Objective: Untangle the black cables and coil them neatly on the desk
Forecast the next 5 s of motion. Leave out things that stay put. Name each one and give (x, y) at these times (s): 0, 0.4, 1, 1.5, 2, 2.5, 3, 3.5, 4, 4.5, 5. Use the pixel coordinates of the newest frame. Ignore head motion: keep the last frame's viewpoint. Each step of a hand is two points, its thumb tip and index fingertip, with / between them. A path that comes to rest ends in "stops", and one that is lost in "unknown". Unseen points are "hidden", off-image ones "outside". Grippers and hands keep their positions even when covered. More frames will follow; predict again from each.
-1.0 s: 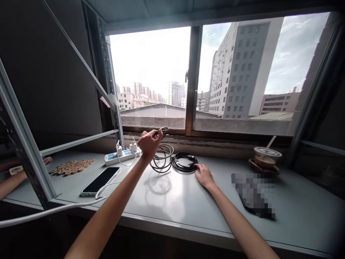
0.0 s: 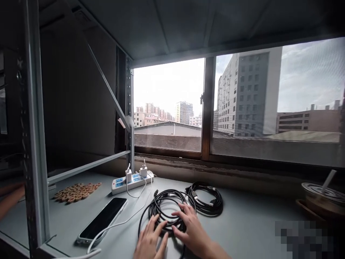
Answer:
tangled black cable bundle: (165, 214) (169, 219) (169, 217) (171, 216) (169, 217) (167, 215) (171, 220) (191, 244) (196, 208) (192, 183) (189, 225)
left hand: (165, 233)/(169, 221) (158, 230)/(154, 217) (159, 228)/(156, 217) (158, 227)/(155, 214) (167, 230)/(170, 222) (177, 247)/(182, 230) (176, 222)/(177, 226) outside unknown
right hand: (175, 227)/(172, 214) (180, 213)/(180, 213) (194, 213)/(192, 205) (197, 208)/(193, 209) (194, 216)/(192, 210) (191, 217)/(190, 205) (197, 221)/(196, 204) (204, 208)/(199, 218) (220, 215)/(215, 218) (196, 170)/(195, 183) (194, 204)/(192, 209)

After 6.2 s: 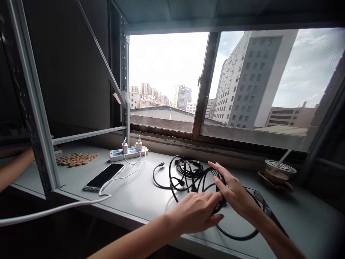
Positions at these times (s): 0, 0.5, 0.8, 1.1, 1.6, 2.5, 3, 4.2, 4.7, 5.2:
tangled black cable bundle: (208, 194) (215, 200) (208, 191) (214, 185) (202, 188) (204, 189) (199, 187) (194, 191) (199, 194) (205, 184)
left hand: (222, 220)/(220, 200) (190, 197)/(193, 181) (191, 167)/(185, 150) (193, 155)/(186, 145) (174, 165)/(175, 157) (202, 179)/(204, 174) (200, 162)/(194, 169) (177, 184)/(175, 186) (191, 196)/(185, 194) (197, 163)/(193, 171)
right hand: (214, 175)/(208, 164) (232, 194)/(222, 179) (239, 194)/(227, 189) (238, 174)/(227, 173) (228, 173)/(221, 173) (221, 176)/(214, 171) (223, 175)/(214, 172) (187, 197)/(179, 182) (175, 198)/(171, 187) (215, 195)/(203, 184)

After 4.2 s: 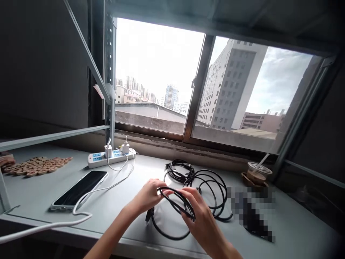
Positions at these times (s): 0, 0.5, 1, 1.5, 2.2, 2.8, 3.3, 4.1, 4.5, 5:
tangled black cable bundle: (191, 201) (196, 204) (204, 193) (203, 199) (196, 204) (195, 191) (191, 183) (197, 200) (203, 186) (207, 179)
left hand: (172, 194)/(170, 196) (190, 209)/(183, 205) (196, 172)/(190, 179) (178, 176)/(173, 187) (180, 176)/(173, 187) (184, 153)/(183, 164) (157, 145)/(161, 145) (164, 161)/(169, 149) (183, 141)/(190, 144) (176, 140)/(187, 146)
right hand: (185, 209)/(177, 194) (169, 209)/(164, 197) (214, 206)/(202, 193) (249, 204)/(242, 200) (230, 208)/(222, 195) (201, 153)/(196, 146) (220, 132)/(219, 134) (214, 178)/(214, 173) (204, 166)/(201, 169) (220, 148)/(213, 146)

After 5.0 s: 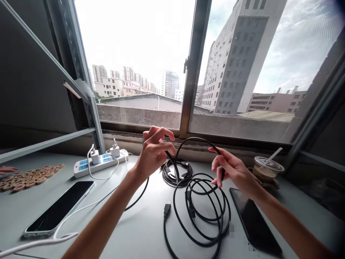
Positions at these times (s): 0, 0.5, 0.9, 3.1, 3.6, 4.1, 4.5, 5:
tangled black cable bundle: (197, 203) (192, 209) (184, 201) (179, 195) (172, 193) (165, 193) (158, 194) (155, 191)
left hand: (157, 150)/(172, 158) (146, 200)/(162, 194) (173, 191)/(173, 185) (151, 228)/(157, 213) (129, 185)/(130, 187) (129, 189)/(127, 186) (138, 187)/(136, 180) (129, 186)/(126, 178)
right hand: (216, 157)/(208, 151) (222, 147)/(214, 138) (211, 144)/(203, 132) unknown

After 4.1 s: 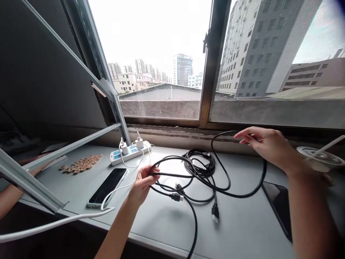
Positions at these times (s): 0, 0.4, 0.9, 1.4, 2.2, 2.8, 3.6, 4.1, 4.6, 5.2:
tangled black cable bundle: (193, 181) (186, 182) (183, 179) (187, 182) (201, 175) (189, 189) (196, 171) (201, 173) (199, 180) (202, 188)
left hand: (160, 176)/(157, 173) (167, 175)/(164, 169) (159, 174)/(156, 167) (158, 170)/(156, 169) (148, 168)/(140, 184) (157, 156)/(147, 175) (137, 157)/(137, 171) (126, 157)/(127, 170) (135, 150)/(133, 169) (181, 149)/(185, 142)
right hand: (242, 136)/(237, 136) (195, 175)/(191, 163) (198, 169)/(197, 173) (202, 157)/(202, 164) (268, 120)/(276, 123) (196, 148)/(190, 147) (234, 124)/(232, 125) (249, 119)/(248, 125) (221, 139)/(224, 140) (228, 158)/(233, 156)

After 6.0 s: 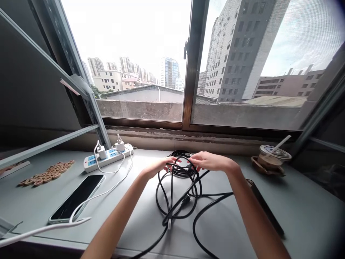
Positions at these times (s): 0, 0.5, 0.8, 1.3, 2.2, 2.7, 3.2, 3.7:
tangled black cable bundle: (182, 194) (180, 199) (176, 194) (175, 198) (151, 188) (159, 172) (182, 175) (190, 186)
left hand: (175, 162)/(182, 163) (169, 158)/(177, 161) (163, 155)/(165, 148) (167, 172)/(163, 155) unknown
right hand: (187, 160)/(193, 171) (188, 170)/(182, 167) (181, 159)/(172, 152) (178, 158)/(170, 160) (193, 126)/(184, 133) (206, 103)/(197, 111) (269, 51)/(252, 69) (265, 40)/(243, 66)

